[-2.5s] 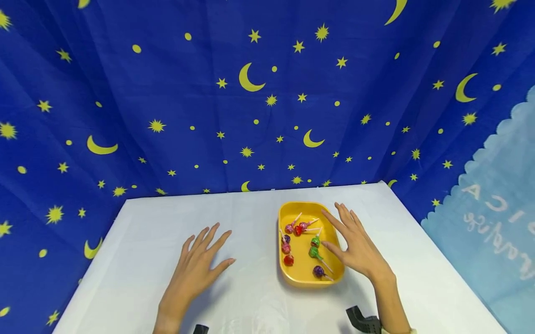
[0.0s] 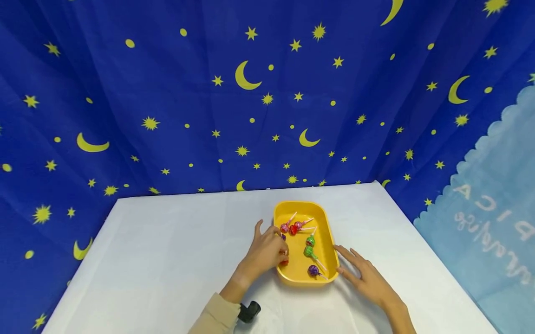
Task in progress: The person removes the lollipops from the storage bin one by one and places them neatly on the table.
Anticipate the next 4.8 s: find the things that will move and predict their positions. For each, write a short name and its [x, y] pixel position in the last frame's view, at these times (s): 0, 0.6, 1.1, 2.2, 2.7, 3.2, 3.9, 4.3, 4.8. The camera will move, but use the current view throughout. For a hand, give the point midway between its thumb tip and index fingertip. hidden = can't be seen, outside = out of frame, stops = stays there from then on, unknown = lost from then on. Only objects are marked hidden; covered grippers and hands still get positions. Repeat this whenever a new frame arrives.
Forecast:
red lollipop: [284, 263] [285, 262] [291, 263] [285, 253] [281, 258] [271, 252] [242, 241] [221, 240] [201, 240]
left hand: [286, 259] [290, 257] [295, 260] [287, 253] [286, 255] [280, 246] [247, 242] [224, 242] [203, 242]

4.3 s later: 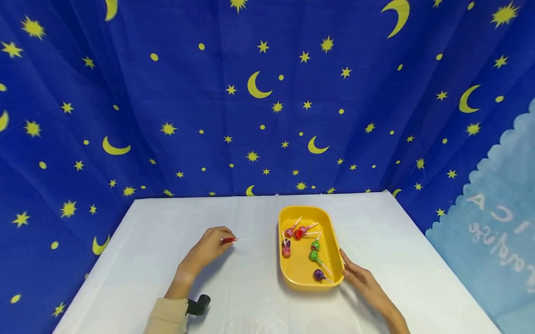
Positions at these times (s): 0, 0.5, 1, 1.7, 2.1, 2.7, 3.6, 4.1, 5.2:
red lollipop: [229, 240] [210, 240] [209, 240] [210, 241] [211, 240] [210, 241] stops
left hand: [232, 243] [212, 243] [209, 244] [212, 244] [216, 241] [241, 232] [306, 262] [316, 274] [320, 276]

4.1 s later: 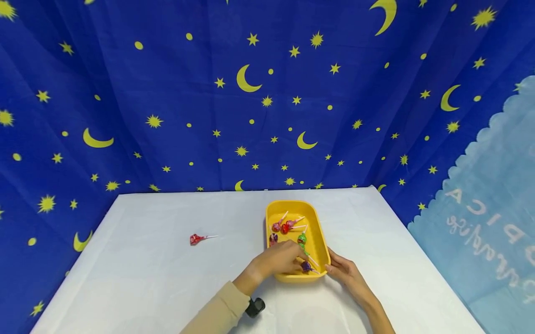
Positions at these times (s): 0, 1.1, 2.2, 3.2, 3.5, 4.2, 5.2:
purple lollipop: [307, 267] [308, 265] [298, 256] [291, 252] [281, 248] [254, 244] [205, 250]
left hand: [304, 267] [308, 269] [301, 258] [292, 253] [283, 249] [257, 245] [205, 253]

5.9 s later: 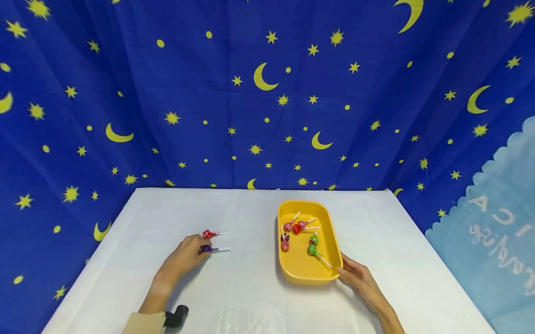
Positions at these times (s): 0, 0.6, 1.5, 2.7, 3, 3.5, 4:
left hand: [209, 251] [208, 249] [251, 239] [309, 259] [314, 255] stops

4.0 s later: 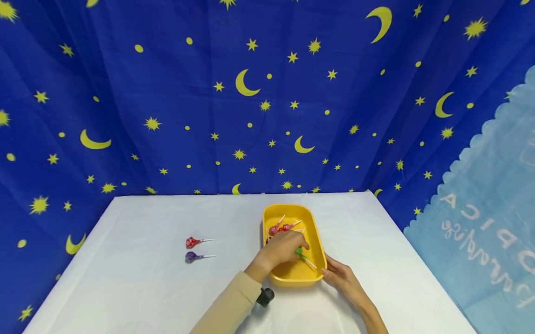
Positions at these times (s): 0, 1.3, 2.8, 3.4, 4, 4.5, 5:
green lollipop: [300, 252] [301, 257] [294, 249] [285, 247] [260, 248] [241, 253] [212, 265]
left hand: [302, 254] [299, 256] [295, 252] [285, 249] [262, 251] [244, 257] [214, 268]

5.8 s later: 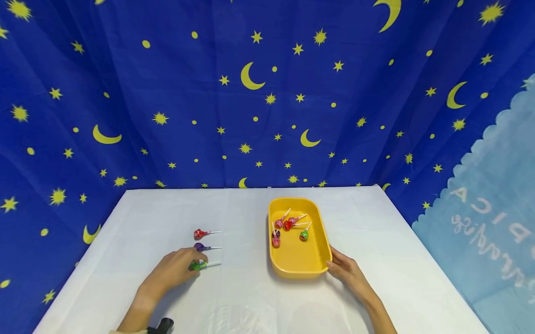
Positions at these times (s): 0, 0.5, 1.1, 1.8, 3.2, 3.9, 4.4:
left hand: [200, 270] [201, 269] [210, 259] [268, 245] [279, 245] stops

